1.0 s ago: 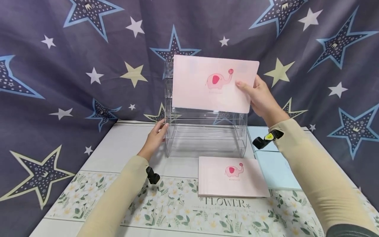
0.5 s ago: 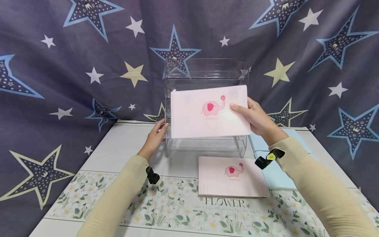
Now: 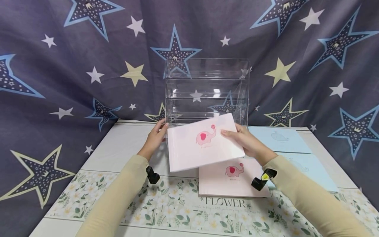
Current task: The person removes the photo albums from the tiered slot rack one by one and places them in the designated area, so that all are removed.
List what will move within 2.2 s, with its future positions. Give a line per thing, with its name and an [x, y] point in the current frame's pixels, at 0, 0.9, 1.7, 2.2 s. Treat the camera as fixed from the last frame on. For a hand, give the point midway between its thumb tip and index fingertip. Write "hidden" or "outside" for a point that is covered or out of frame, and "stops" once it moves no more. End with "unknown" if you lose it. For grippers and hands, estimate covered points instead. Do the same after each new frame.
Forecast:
pink photo album with elephant print: [205, 142] [182, 168] [171, 172] [171, 173]
right hand: [218, 129] [195, 155] [181, 164] [184, 168]

